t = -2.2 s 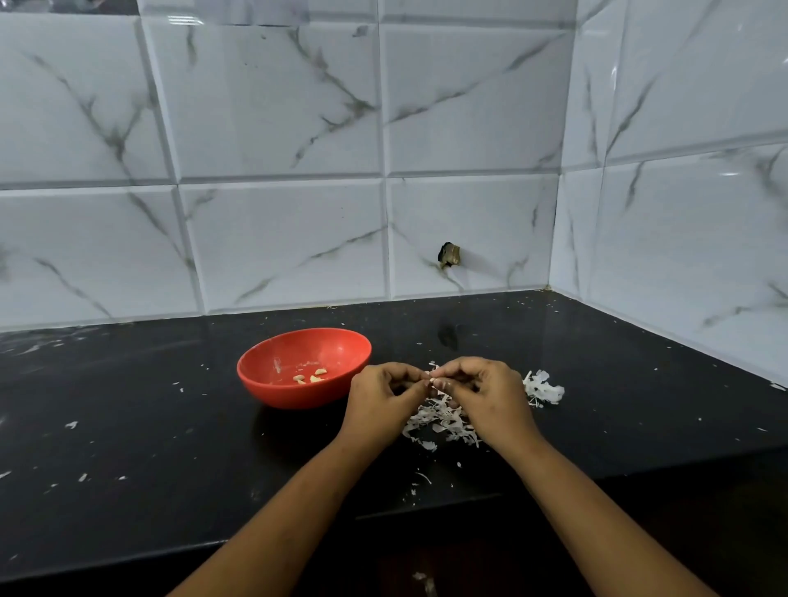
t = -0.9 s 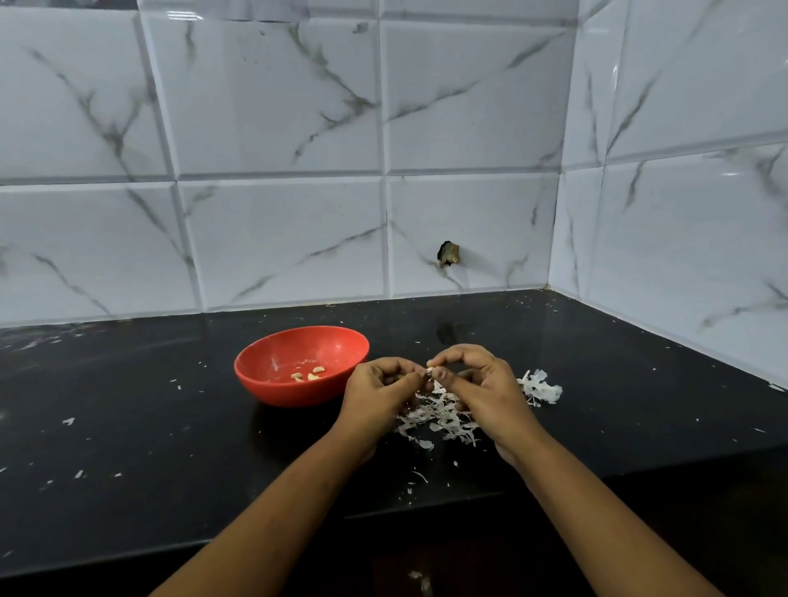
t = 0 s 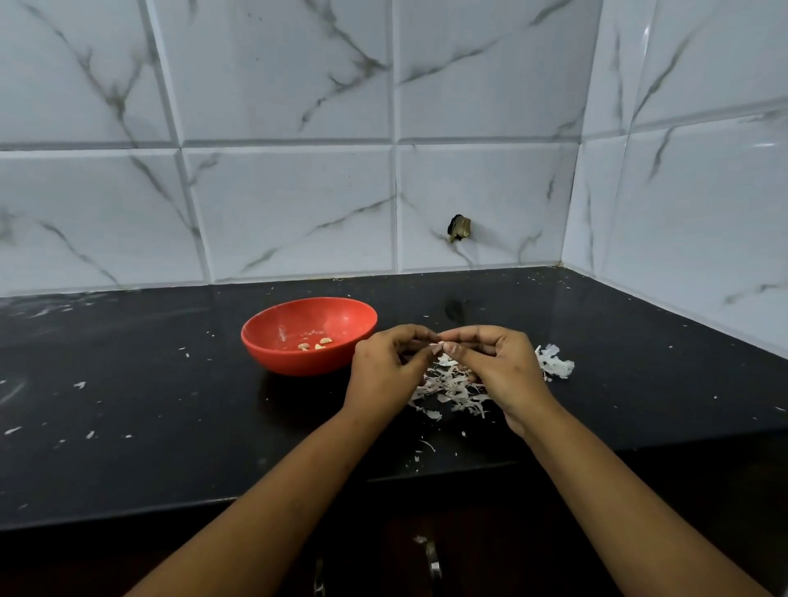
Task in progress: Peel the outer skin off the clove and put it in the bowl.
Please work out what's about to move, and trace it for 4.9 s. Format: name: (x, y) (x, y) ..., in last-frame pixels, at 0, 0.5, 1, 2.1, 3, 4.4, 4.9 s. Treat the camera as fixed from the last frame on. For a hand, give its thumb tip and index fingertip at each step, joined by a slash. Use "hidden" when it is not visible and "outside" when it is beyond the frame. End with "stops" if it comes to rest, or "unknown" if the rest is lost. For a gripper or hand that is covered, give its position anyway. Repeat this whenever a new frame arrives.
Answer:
left hand: (436, 348)/(439, 341) (435, 347)/(435, 348) (429, 352)/(434, 352) (437, 347)/(432, 350) (438, 345)/(438, 374) (432, 340)/(429, 359) (433, 342)/(433, 348)
right hand: (443, 344)/(440, 337) (436, 351)/(438, 340) (433, 356)/(435, 347) (441, 348)/(434, 344) (447, 342)/(449, 334) (440, 349)/(438, 348) (437, 351)/(434, 353)

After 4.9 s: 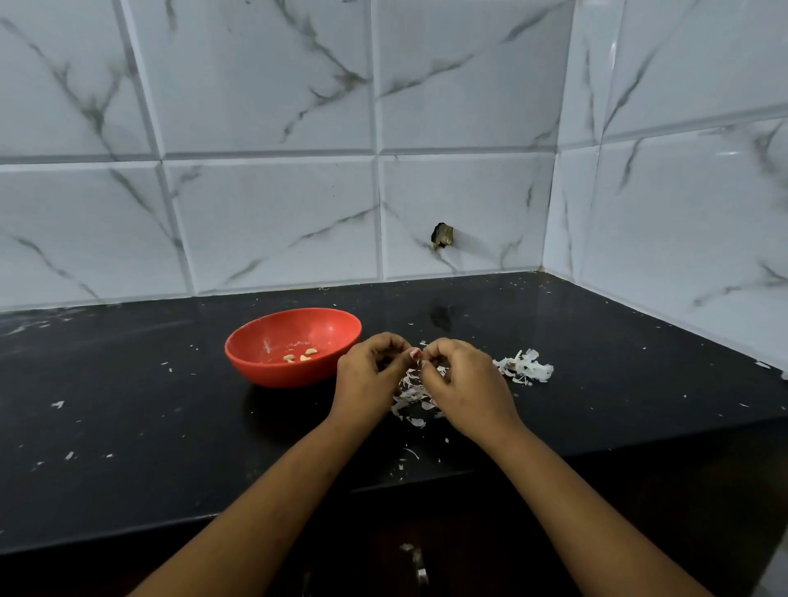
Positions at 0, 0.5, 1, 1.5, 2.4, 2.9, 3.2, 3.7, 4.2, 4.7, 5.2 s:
small garlic clove: (416, 354) (407, 354) (395, 360) (418, 365) (421, 359) (414, 357) (417, 355) (413, 325) (348, 310) (327, 335) (307, 357)
left hand: (416, 351)/(416, 357) (405, 352)/(413, 353) (395, 360)/(398, 352) (415, 366)/(422, 356) (418, 359)/(409, 367) (409, 357)/(408, 359) (417, 355)/(411, 356) (412, 315)/(406, 315) (348, 308)/(351, 322) (296, 345)/(305, 343) (410, 346)/(413, 346)
right hand: (420, 359)/(418, 362) (440, 346)/(433, 353) (417, 387)/(414, 384) (426, 369)/(419, 369) (427, 359)/(435, 349) (435, 347)/(458, 338) (427, 339)/(449, 331) (427, 322)/(430, 315) (443, 345)/(419, 346) (431, 353)/(419, 361) (426, 335)/(418, 327)

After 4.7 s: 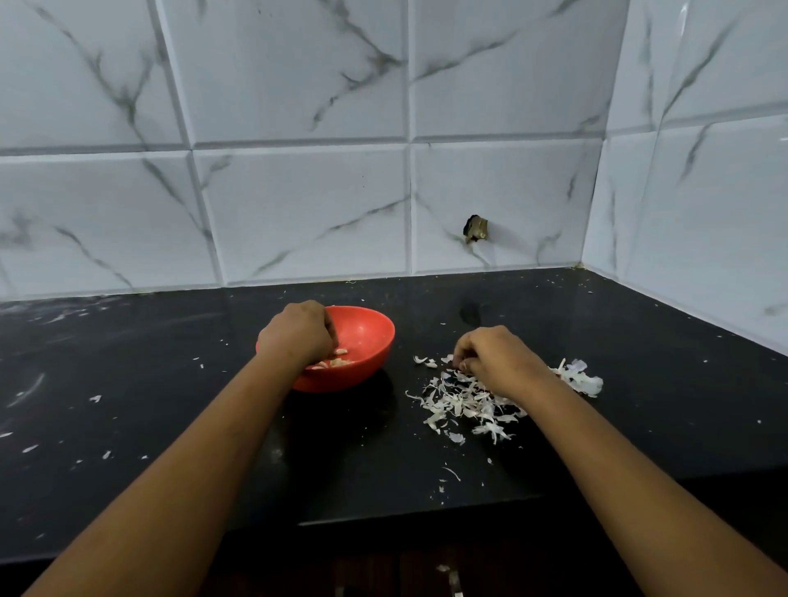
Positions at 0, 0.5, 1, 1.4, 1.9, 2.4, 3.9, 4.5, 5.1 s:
small garlic clove: (359, 340) (338, 361) stops
left hand: (327, 347)/(336, 345) (446, 353)/(449, 352) (443, 348)/(439, 349) (446, 349)/(453, 345) (433, 391)/(434, 384) (446, 355)/(439, 358) (438, 350)/(448, 342) (446, 351)/(455, 347) (453, 348)/(456, 343)
right hand: (467, 359)/(454, 367) (464, 342)/(456, 334) (449, 351)/(446, 350) (454, 352)/(450, 352) (458, 352)/(451, 359) (457, 351)/(452, 350) (450, 352)/(445, 349) (466, 342)/(458, 339) (454, 351)/(451, 346)

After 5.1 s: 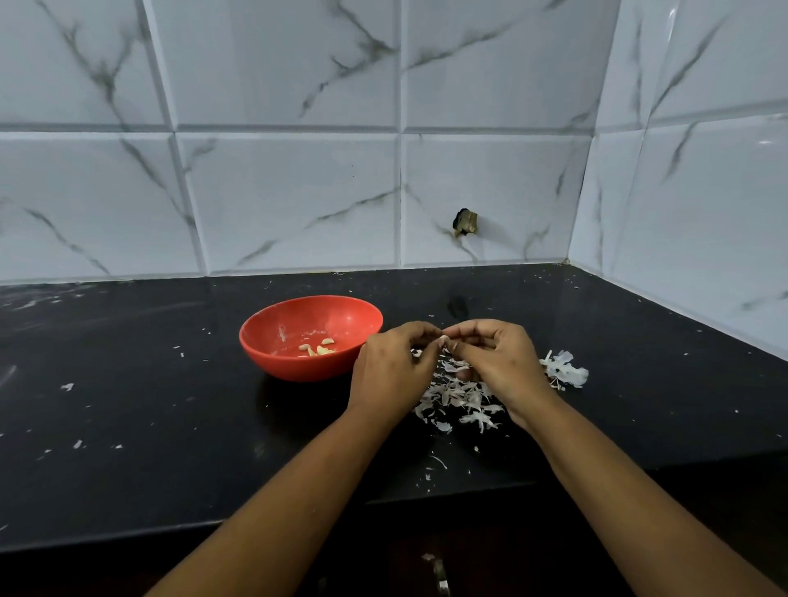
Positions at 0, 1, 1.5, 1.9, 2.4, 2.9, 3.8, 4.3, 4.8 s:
left hand: (441, 337)/(444, 332) (430, 341)/(443, 345) (427, 333)/(442, 341) (429, 339)/(435, 346) (435, 342)/(435, 348) (435, 342)/(429, 348) (428, 338)/(427, 346) (434, 340)/(428, 346) (428, 338)/(436, 340)
right hand: (442, 340)/(440, 335) (449, 343)/(467, 315) (451, 341)/(441, 326) (443, 339)/(437, 334) (449, 338)/(440, 336) (450, 340)/(442, 336) (449, 346)/(441, 342) (448, 343)/(445, 343) (446, 348)/(440, 349)

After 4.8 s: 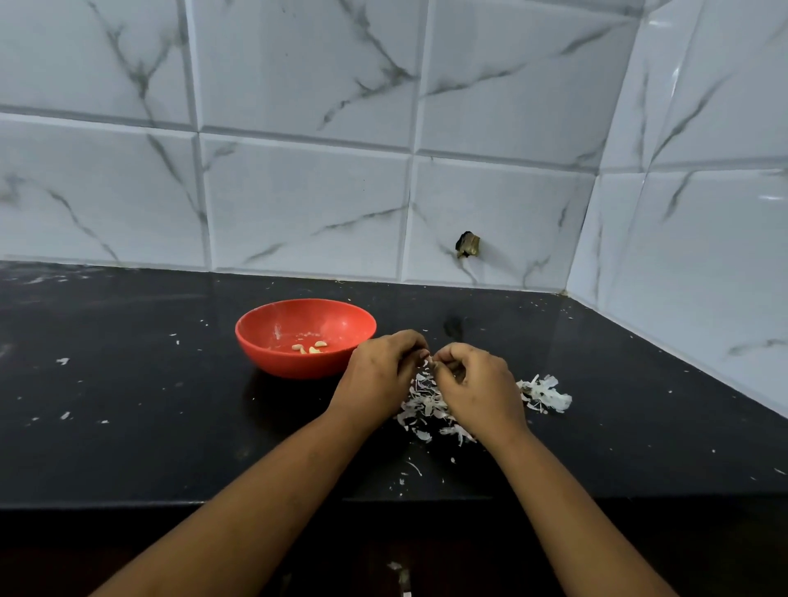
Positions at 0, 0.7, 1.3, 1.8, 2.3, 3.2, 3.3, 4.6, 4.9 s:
small garlic clove: (428, 359) (424, 353) (423, 346) (415, 329) hidden hidden hidden hidden hidden
small garlic clove: hidden hidden hidden hidden hidden (421, 362) (426, 352) (434, 346) (426, 351)
left hand: (418, 349)/(425, 351) (415, 344)/(424, 345) (416, 339)/(425, 347) (412, 328)/(416, 330) (337, 344)/(321, 340) (402, 316)/(406, 312) (416, 343)/(422, 337) (431, 342)/(440, 348) (421, 348)/(426, 350)
right hand: (434, 360)/(428, 360) (426, 358)/(422, 367) (432, 351)/(428, 360) (459, 361)/(458, 367) (455, 352)/(448, 363) (425, 356)/(418, 359) (432, 354)/(430, 353) (437, 362)/(437, 370) (456, 361)/(434, 357)

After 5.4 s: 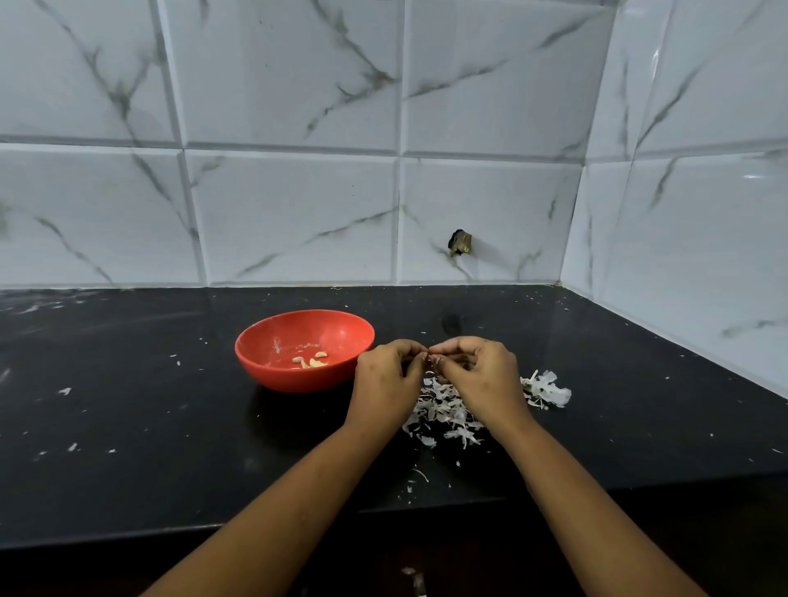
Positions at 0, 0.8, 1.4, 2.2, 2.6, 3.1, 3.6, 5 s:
left hand: (422, 352)/(429, 351) (427, 352)/(428, 348) (428, 357)/(418, 371) (409, 397)/(413, 387) (437, 374)/(422, 385) (432, 361)/(434, 370) (424, 367)/(417, 370) (432, 365)/(427, 371)
right hand: (431, 358)/(426, 352) (434, 354)/(427, 351) (434, 352)/(427, 357) (436, 362)/(428, 370) (434, 365)/(434, 372) (434, 366)/(430, 367) (436, 367)/(436, 362) (441, 353)/(436, 352)

